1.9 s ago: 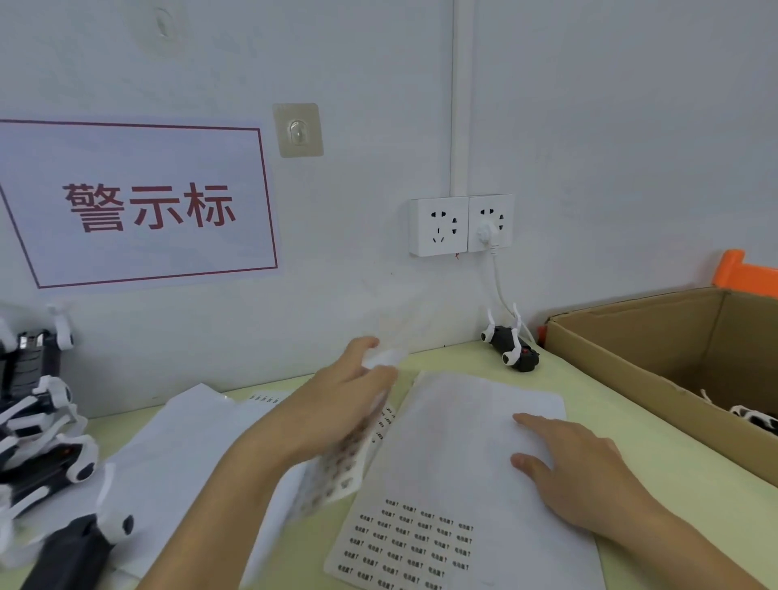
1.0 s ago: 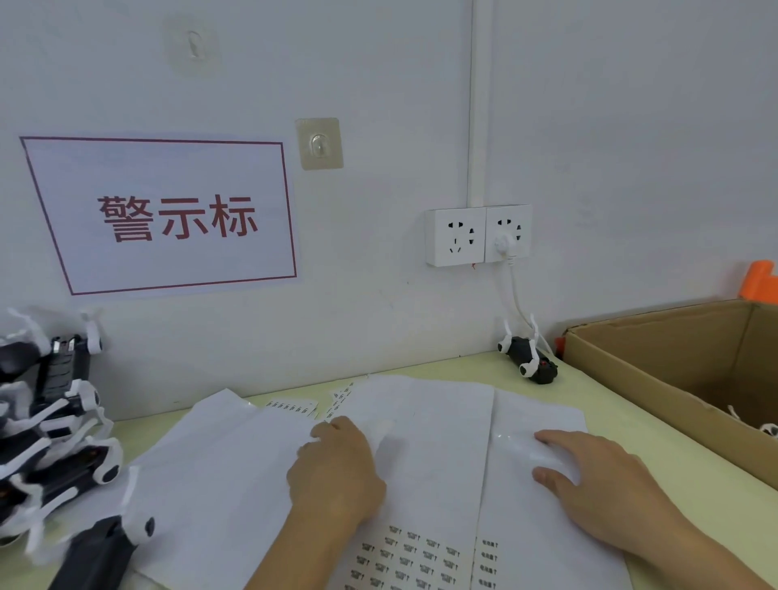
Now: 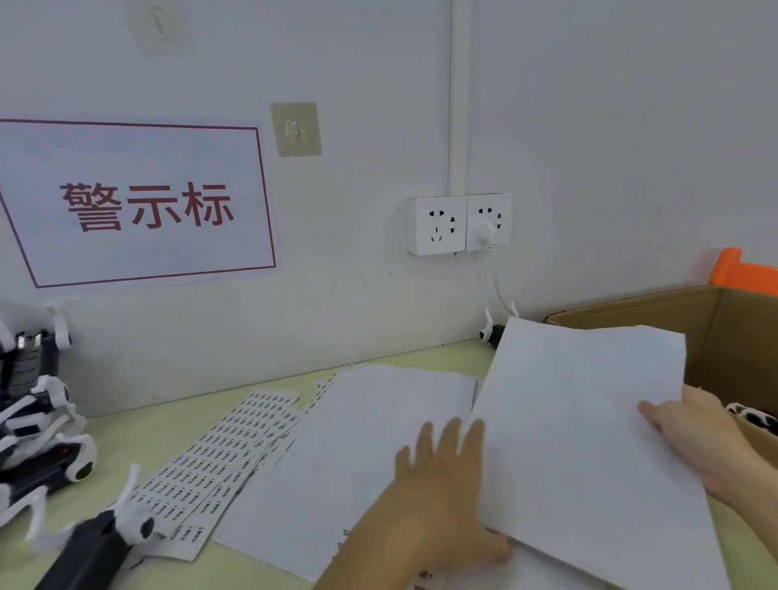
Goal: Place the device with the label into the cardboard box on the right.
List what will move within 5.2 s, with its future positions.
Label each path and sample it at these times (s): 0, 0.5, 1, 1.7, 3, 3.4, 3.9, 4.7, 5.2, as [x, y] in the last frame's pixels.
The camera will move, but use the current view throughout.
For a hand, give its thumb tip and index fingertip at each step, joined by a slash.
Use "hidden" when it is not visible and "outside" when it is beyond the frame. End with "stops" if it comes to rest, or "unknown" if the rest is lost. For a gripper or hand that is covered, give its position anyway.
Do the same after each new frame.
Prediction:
large white sheet with a few labels: [346, 462] [344, 469] [354, 467] [308, 436] [301, 435] [288, 427] [252, 423] [220, 435] [308, 466]
blank white sheet: [590, 444] [648, 488] [626, 521] [462, 492] [554, 473] stops
large white sheet with a few labels: [523, 572] [523, 572] [523, 572] [523, 572] [429, 469] [441, 463] [427, 529] stops
small label strip: hidden hidden hidden [349, 440] [349, 440] [349, 440] [351, 446] [354, 433] [467, 351]
left hand: [498, 528]/[482, 413] [437, 469]/[448, 412] [391, 392]/[392, 388] [338, 351]/[346, 345] [339, 353]/[346, 346] [322, 343]/[330, 334] [306, 338]/[315, 331] [307, 334]/[312, 329] [387, 400]/[379, 393]
right hand: [644, 413]/[633, 412] [658, 426]/[669, 439] [639, 419]/[620, 407] [532, 439]/[543, 379] outside/[361, 530] [415, 528]/[427, 530] [340, 439]/[380, 381] [365, 427]/[380, 410] [484, 355]/[483, 331]

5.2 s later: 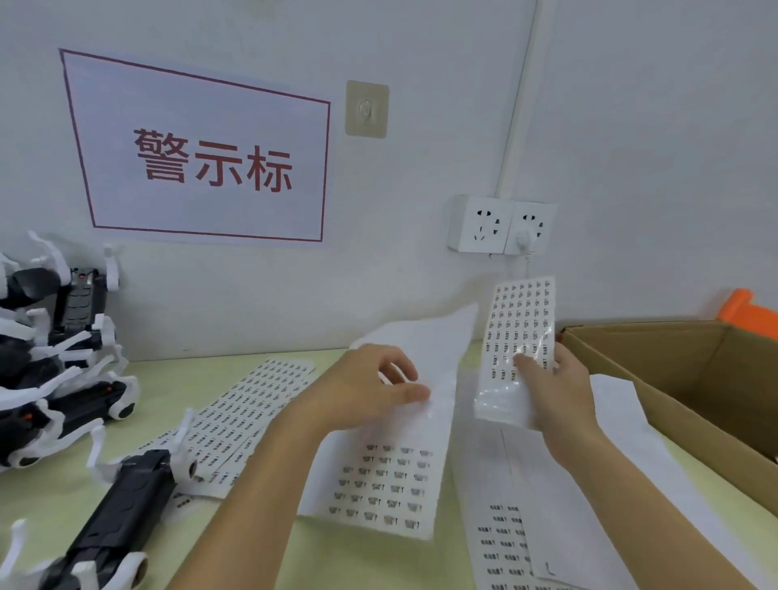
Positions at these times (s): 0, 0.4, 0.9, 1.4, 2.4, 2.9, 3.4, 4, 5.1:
large white sheet with a few labels: [395, 432] [401, 473] stops
small label strip: [517, 350] [437, 403] [422, 390] [452, 376] [409, 402] [409, 402] [409, 402] hidden [437, 399]
black and white robot dog: [124, 513] [124, 513] [124, 513] [124, 513] [124, 513] [316, 427] [447, 368] [421, 396] [276, 407]
left hand: [431, 385]/[420, 378] [406, 335]/[419, 357] [381, 361]/[379, 333] [407, 367]/[395, 383] unknown
right hand: [519, 357]/[520, 334] [432, 402]/[429, 372] [451, 400]/[450, 387] [472, 391]/[453, 399] [255, 465]/[221, 410] unknown

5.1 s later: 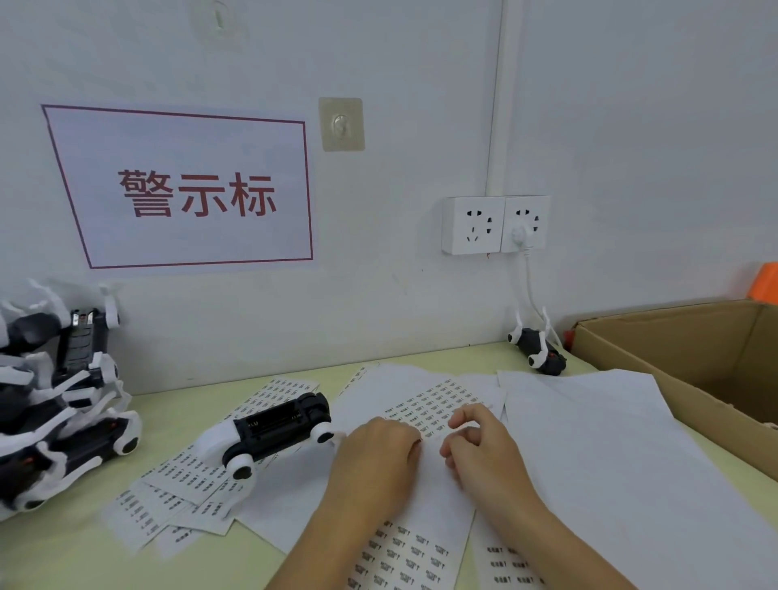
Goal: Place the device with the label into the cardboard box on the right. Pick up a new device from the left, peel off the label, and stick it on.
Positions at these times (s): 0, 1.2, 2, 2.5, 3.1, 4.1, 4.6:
small label strip: [432, 411] [434, 382] [401, 408] [401, 401] [406, 397] stops
left hand: [415, 433]/[402, 459] [434, 424]/[435, 398] [427, 417]/[436, 414] [437, 416]/[448, 421] [434, 422]/[445, 428] [431, 424]/[437, 437] [417, 419]/[427, 424]
right hand: [457, 451]/[446, 432] [465, 407]/[463, 412] [449, 428]/[448, 425] [437, 428]/[429, 433] [436, 432]/[424, 445] [432, 434]/[418, 450] [438, 434]/[428, 444]

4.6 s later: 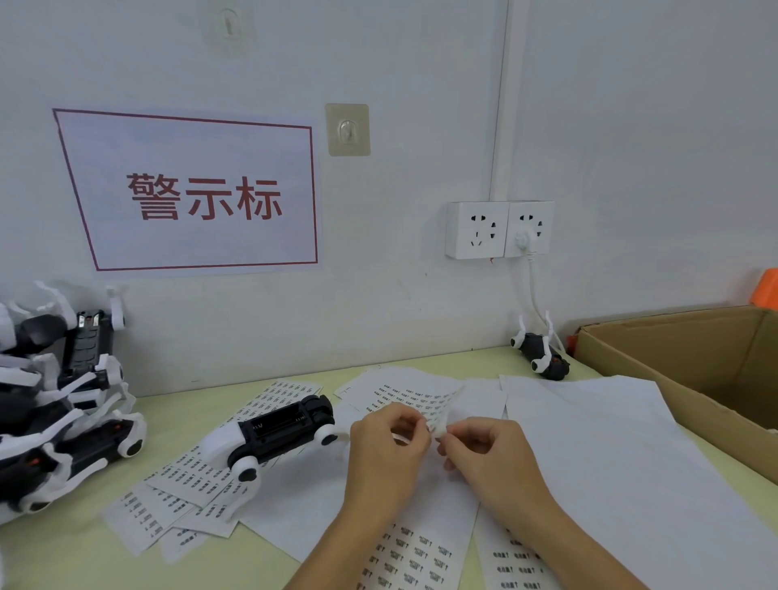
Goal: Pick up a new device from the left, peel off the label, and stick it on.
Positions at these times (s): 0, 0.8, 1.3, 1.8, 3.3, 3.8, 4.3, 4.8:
small label strip: [407, 397] [412, 408] [416, 405] [403, 405] [402, 417] stops
black and white robot dog: [275, 432] [275, 432] [275, 432] [275, 432] [363, 357] [362, 354] [357, 354] [353, 352]
tiny white label sticker: hidden hidden [436, 443] [449, 414] [418, 338] [400, 326] [388, 329] [384, 327]
left hand: [422, 423]/[431, 428] [389, 406]/[398, 416] [420, 415]/[422, 429] [433, 429]/[445, 392] [392, 361]/[390, 293] [395, 353]/[394, 285] stops
right hand: [443, 438]/[433, 448] [466, 430]/[454, 451] [442, 443]/[417, 422] [456, 421]/[439, 409] [427, 336]/[426, 350] [403, 317]/[407, 335] [393, 319]/[395, 339] [391, 317]/[390, 336]

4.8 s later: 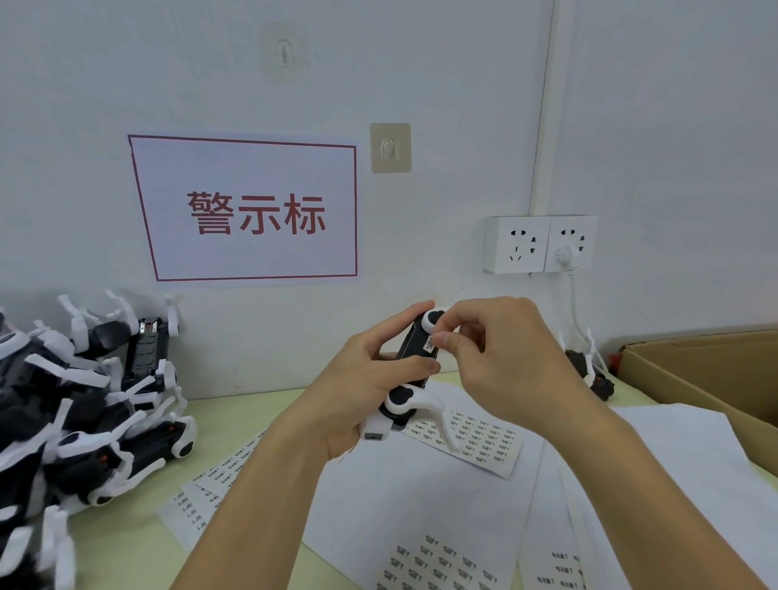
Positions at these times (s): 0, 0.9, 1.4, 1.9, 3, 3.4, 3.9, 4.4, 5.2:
black and white robot dog: [408, 369] [403, 365] [400, 363] [398, 357] [401, 352] [399, 344] [404, 347] [403, 352] [423, 348]
tiny white label sticker: [430, 343] [423, 338] [419, 338] [417, 331] [413, 329] [415, 320] [419, 325] [419, 331] [434, 347]
left hand: [440, 367]/[438, 302] [425, 343]/[431, 299] [420, 343]/[428, 295] [420, 337]/[428, 289] [414, 335]/[421, 285] [411, 335]/[423, 273] [417, 331]/[426, 277] [419, 342]/[424, 278] [437, 363]/[416, 314]
right hand: [437, 333]/[438, 351] [433, 330]/[425, 343] [427, 328]/[419, 338] [428, 323]/[417, 326] [429, 323]/[423, 345] [415, 310]/[416, 333] [432, 329]/[421, 339] [419, 331]/[416, 341] [447, 354]/[444, 314]

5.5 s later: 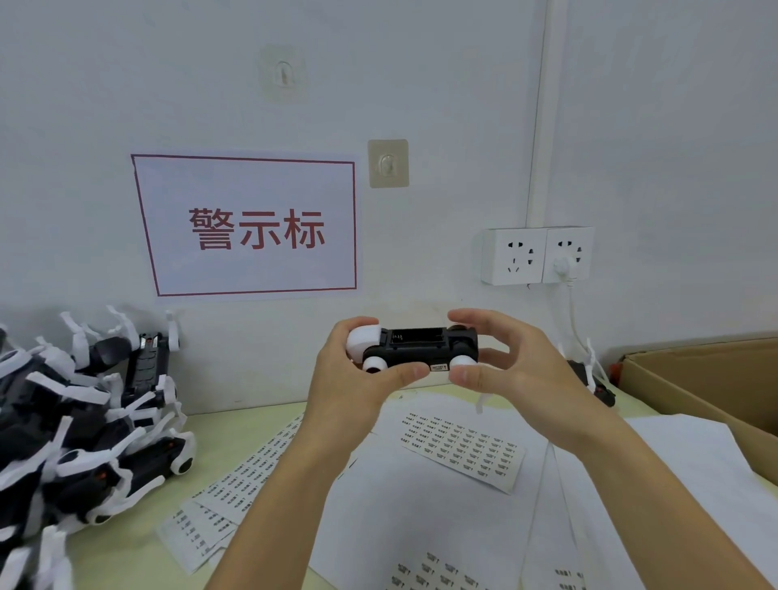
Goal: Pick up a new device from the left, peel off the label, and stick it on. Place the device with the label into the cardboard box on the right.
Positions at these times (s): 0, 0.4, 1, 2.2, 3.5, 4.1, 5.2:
black and white robot dog: [413, 347] [419, 347] [423, 358] [421, 364] [476, 396] outside hidden
left hand: [425, 363]/[383, 318] [434, 370]/[390, 320] [388, 333]/[400, 325] [369, 326]/[389, 330] [392, 348]/[399, 350] [420, 446]/[437, 446] [175, 383]/[174, 336]
right hand: [444, 373]/[446, 315] [444, 377]/[436, 321] [442, 359]/[424, 358] [445, 399]/[418, 361] [493, 410]/[473, 410] [611, 368]/[595, 366] [531, 438]/[509, 428]

